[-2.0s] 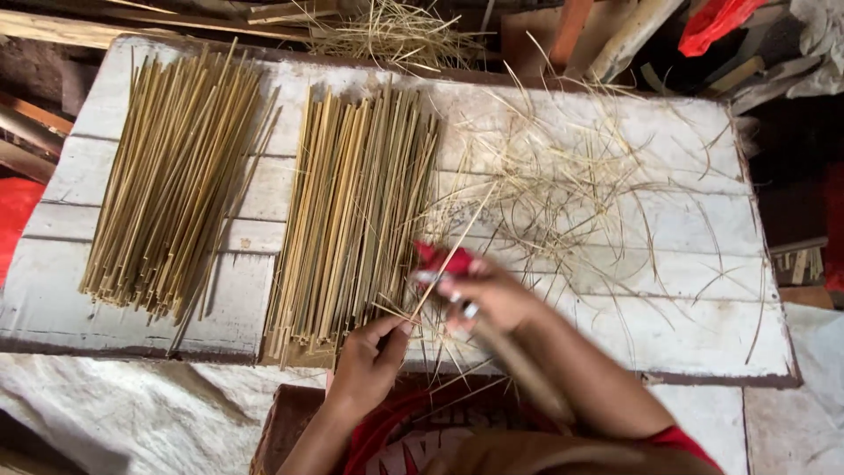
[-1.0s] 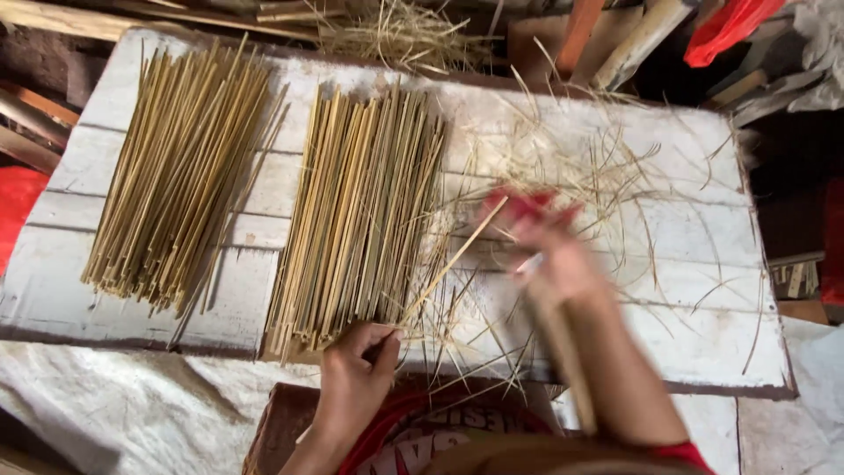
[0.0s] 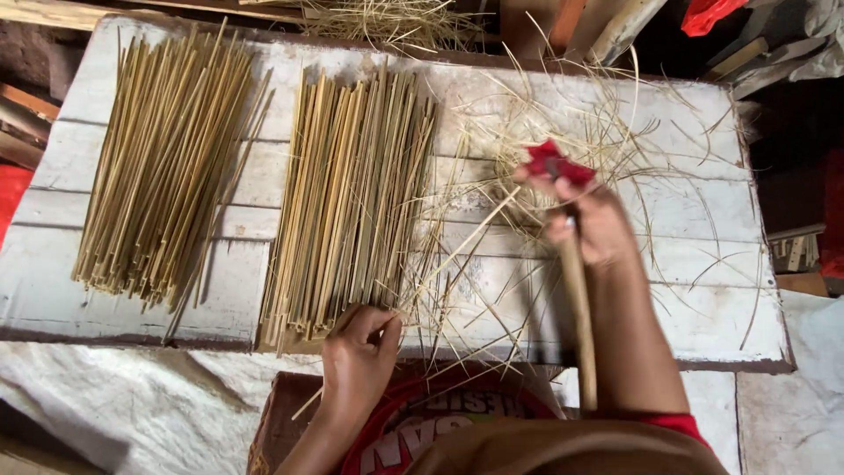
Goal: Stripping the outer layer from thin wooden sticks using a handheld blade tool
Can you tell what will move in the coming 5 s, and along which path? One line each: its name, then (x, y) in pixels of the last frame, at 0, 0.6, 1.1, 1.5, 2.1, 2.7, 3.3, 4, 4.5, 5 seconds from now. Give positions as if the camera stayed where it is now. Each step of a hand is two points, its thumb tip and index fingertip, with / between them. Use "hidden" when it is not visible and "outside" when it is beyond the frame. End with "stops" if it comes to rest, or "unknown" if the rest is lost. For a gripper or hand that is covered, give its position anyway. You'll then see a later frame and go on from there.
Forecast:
knife with long wooden handle: (575, 280) (593, 284) (588, 308) (551, 318) (498, 329) (511, 316) (506, 332) (543, 308) (536, 314) (532, 311)
red cloth pad: (557, 166) (586, 163) (571, 195) (503, 220) (446, 245) (461, 225) (457, 243) (513, 197) (510, 205) (483, 216)
thin bamboo stick: (409, 301) (427, 294) (486, 258) (477, 250) (440, 250) (392, 324) (366, 348) (344, 347) (422, 274) (438, 263)
left hand: (389, 319)/(392, 321) (405, 314)/(403, 320) (381, 346)/(391, 356) (397, 336)/(402, 333) (386, 320)/(393, 319) (395, 321)/(401, 310) (396, 317)/(402, 307) (358, 328)/(366, 332) (367, 330)/(373, 332) (341, 352)/(344, 348)
right hand: (557, 182)/(522, 153) (584, 167)/(568, 156) (559, 215)/(541, 196) (498, 240)/(470, 211) (441, 277)/(417, 251) (457, 255)/(439, 241) (452, 271)/(427, 239) (508, 218)/(487, 180) (492, 228)/(488, 213) (485, 237)/(476, 232)

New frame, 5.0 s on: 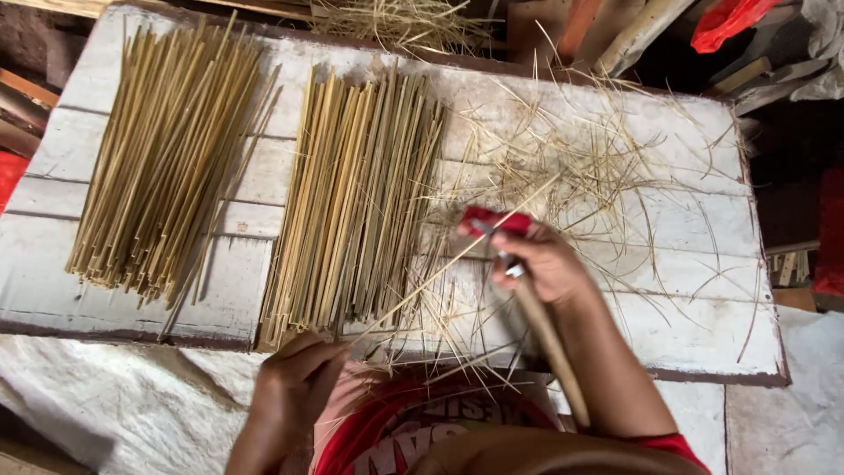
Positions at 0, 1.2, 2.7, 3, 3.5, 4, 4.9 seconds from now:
knife with long wooden handle: (541, 319) (401, 272) (552, 342) (546, 332) (631, 328) (643, 341) (659, 336)
red cloth pad: (494, 222) (285, 153) (516, 238) (520, 227) (646, 219) (663, 237) (691, 233)
thin bamboo stick: hidden hidden (383, 216) (506, 249) (621, 239) (640, 255) (704, 238)
pile of bamboo shavings: (561, 169) (561, 169) (561, 169) (561, 169) (561, 169) (557, 198) (566, 192)
left hand: (345, 355)/(348, 351) (180, 268)/(163, 275) (389, 336)/(400, 308) (404, 355)/(416, 337) (380, 297)/(381, 295) (504, 313)/(462, 277) (540, 332)/(552, 279)
right hand: (495, 244)/(487, 238) (281, 177)/(273, 164) (534, 256)/(490, 232) (515, 246)/(494, 229) (645, 235)/(630, 216) (661, 252)/(647, 238) (692, 251)/(679, 236)

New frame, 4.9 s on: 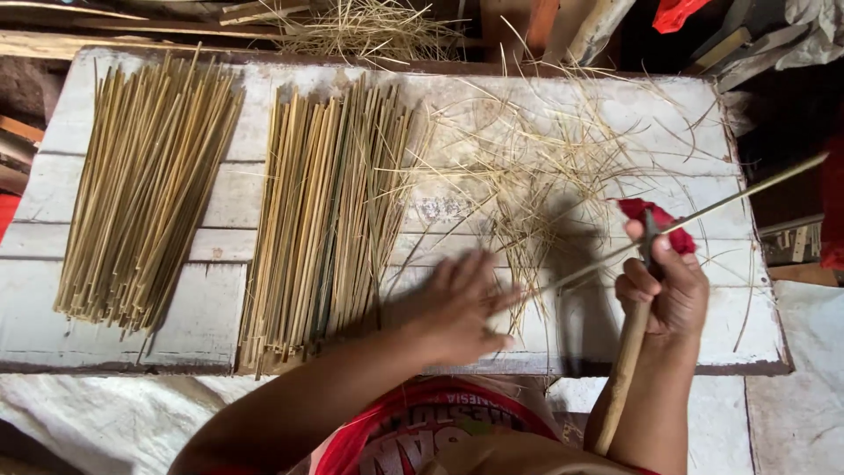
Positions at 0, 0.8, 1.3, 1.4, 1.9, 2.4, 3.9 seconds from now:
knife with long wooden handle: (633, 332) (618, 333) (489, 367) (498, 362) (482, 357) (586, 251) (459, 359)
red cloth pad: (657, 224) (631, 223) (449, 279) (453, 270) (426, 264) (562, 116) (405, 289)
thin bamboo stick: (670, 228) (633, 228) (469, 243) (465, 250) (415, 277) (380, 315) (406, 299)
pile of bamboo shavings: (534, 191) (523, 101) stops
left hand: (512, 337)/(524, 281) (552, 339)/(536, 284) (414, 322)/(422, 305) (410, 329)/(414, 316) (388, 329)/(395, 323) (343, 367)/(356, 340) (377, 354)/(386, 326)
right hand: (659, 243)/(645, 228) (626, 240)/(615, 225) (439, 304)/(435, 305) (444, 297)/(426, 285) (419, 297)/(396, 289) (560, 130)/(535, 98) (403, 315)/(387, 302)

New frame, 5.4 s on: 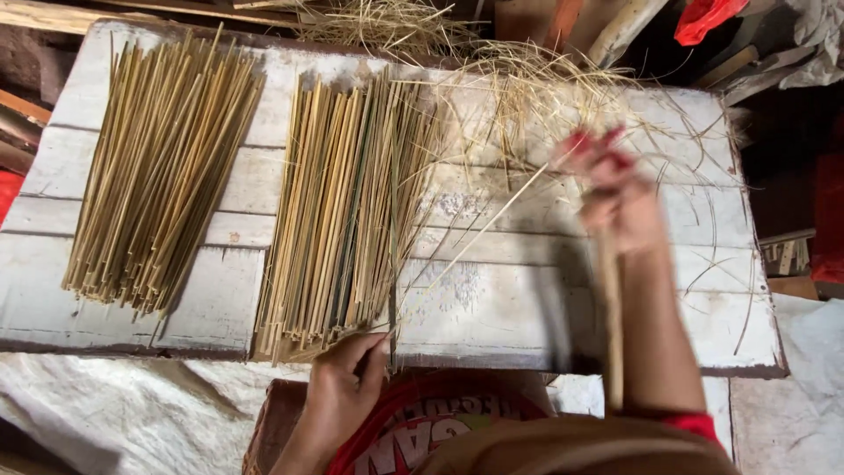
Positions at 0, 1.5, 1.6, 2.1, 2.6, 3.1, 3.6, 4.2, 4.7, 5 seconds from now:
knife with long wooden handle: (611, 280) (519, 340) (552, 319) (541, 333) (582, 315) (575, 336) (559, 328) (586, 336) (548, 344) (560, 327)
red cloth pad: (592, 150) (468, 252) (524, 215) (499, 238) (564, 213) (564, 243) (543, 227) (579, 238) (524, 241) (531, 231)
thin bamboo stick: (450, 264) (389, 346) (387, 351) (402, 351) (414, 349) (365, 208) (445, 245) (495, 245) (448, 281) (426, 309)
left hand: (377, 345)/(389, 332) (405, 336)/(414, 322) (403, 343)/(413, 328) (424, 335)/(432, 330) (432, 337)/(443, 336) (361, 204)/(376, 195) (403, 250)/(412, 243) (326, 266)/(345, 268) (452, 289)/(454, 284) (427, 312)/(427, 309)
right hand: (594, 168)/(575, 139) (466, 272)/(453, 261) (526, 236)/(501, 208) (502, 250)/(479, 246) (567, 232)/(544, 210) (563, 262)/(551, 242) (545, 245)/(524, 223) (578, 250)/(562, 233) (513, 254)/(501, 253) (533, 249)/(511, 223)

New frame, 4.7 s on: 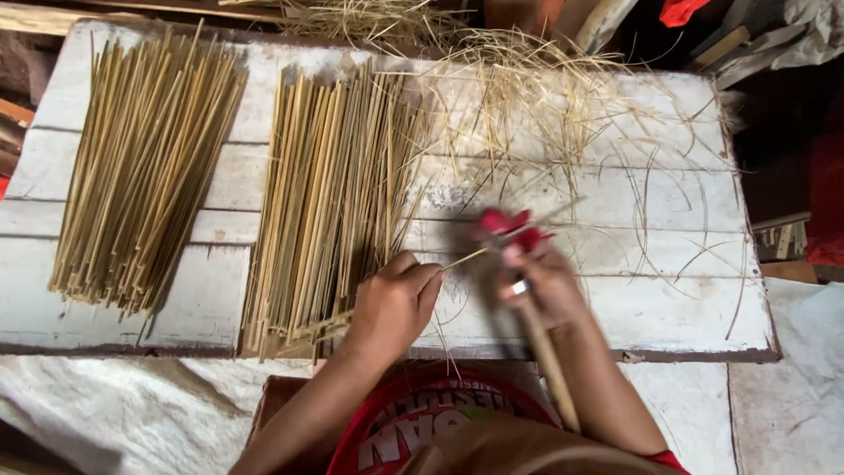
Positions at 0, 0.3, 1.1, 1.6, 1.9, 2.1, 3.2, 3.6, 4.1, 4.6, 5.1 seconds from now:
knife with long wooden handle: (537, 332) (550, 315) (480, 353) (524, 325) (477, 351) (534, 312) (516, 341) (505, 339) (493, 345) (540, 324) (492, 335)
red cloth pad: (512, 230) (519, 219) (442, 275) (474, 243) (444, 275) (488, 217) (476, 248) (461, 255) (455, 268) (514, 223) (454, 249)
thin bamboo stick: (437, 272) (414, 300) (408, 313) (406, 322) (404, 326) (405, 330) (363, 373) (364, 369) (358, 369) (398, 317) (405, 297)
left hand: (440, 280)/(442, 275) (415, 303)/(415, 300) (403, 318)/(417, 318) (406, 332)/(413, 309) (407, 329)/(422, 314) (408, 330)/(419, 314) (413, 325)/(417, 334) (413, 326)/(420, 315) (412, 314)/(417, 306) (398, 322)/(401, 308) (385, 320)/(388, 315)
right hand: (500, 243)/(489, 242) (521, 237)/(499, 212) (435, 306)/(420, 298) (474, 257)/(468, 239) (438, 311)/(417, 296) (489, 244)/(472, 228) (470, 275)/(463, 266) (466, 283)/(445, 258) (458, 287)/(447, 276) (508, 249)/(497, 204) (447, 280)/(444, 268)

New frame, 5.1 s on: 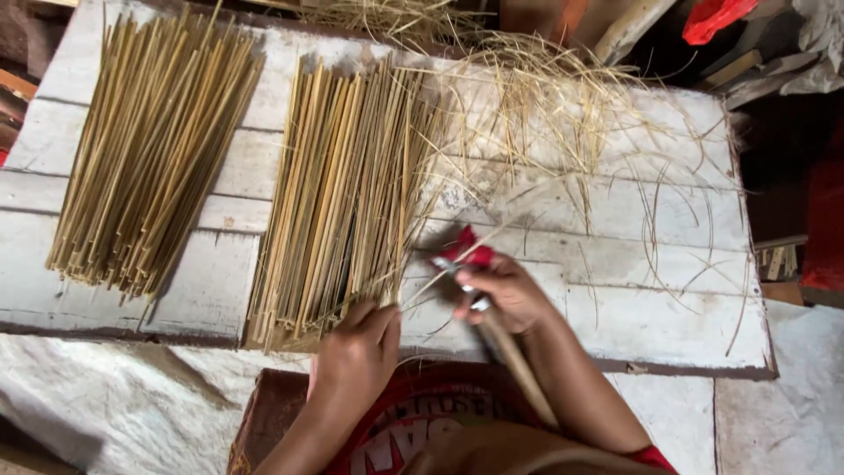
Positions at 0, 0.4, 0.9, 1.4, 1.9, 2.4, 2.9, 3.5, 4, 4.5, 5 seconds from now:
knife with long wooden handle: (501, 338) (576, 310) (565, 235) (394, 256) (546, 298) (574, 342) (512, 349) (551, 341) (632, 293) (607, 275) (595, 275)
red cloth pad: (466, 249) (554, 205) (554, 98) (284, 143) (518, 184) (559, 234) (496, 250) (525, 231) (627, 161) (593, 149) (564, 161)
thin bamboo stick: (415, 296) (429, 293) (295, 215) (178, 148) hidden hidden hidden hidden hidden hidden hidden
thin bamboo stick: hidden hidden hidden hidden hidden (430, 242) (471, 256) (462, 269) (450, 263) (446, 274) (447, 279)
left hand: (395, 318)/(397, 313) (357, 358)/(365, 342) (206, 317)/(207, 337) (153, 243)/(149, 247) (389, 293)/(380, 272) (412, 301)/(418, 277) (430, 303)/(433, 292) (426, 310)/(431, 299) (404, 316)/(411, 307) (396, 330)/(413, 325) (399, 334)/(411, 329)
right hand: (458, 281)/(454, 269) (550, 222)/(533, 205) (547, 118)/(530, 94) (287, 169)/(274, 158) (516, 209)/(499, 208) (568, 254)/(544, 233) (483, 279)/(476, 259) (505, 257)/(507, 234) (622, 170)/(609, 148) (591, 169)/(560, 149) (566, 174)/(536, 153)

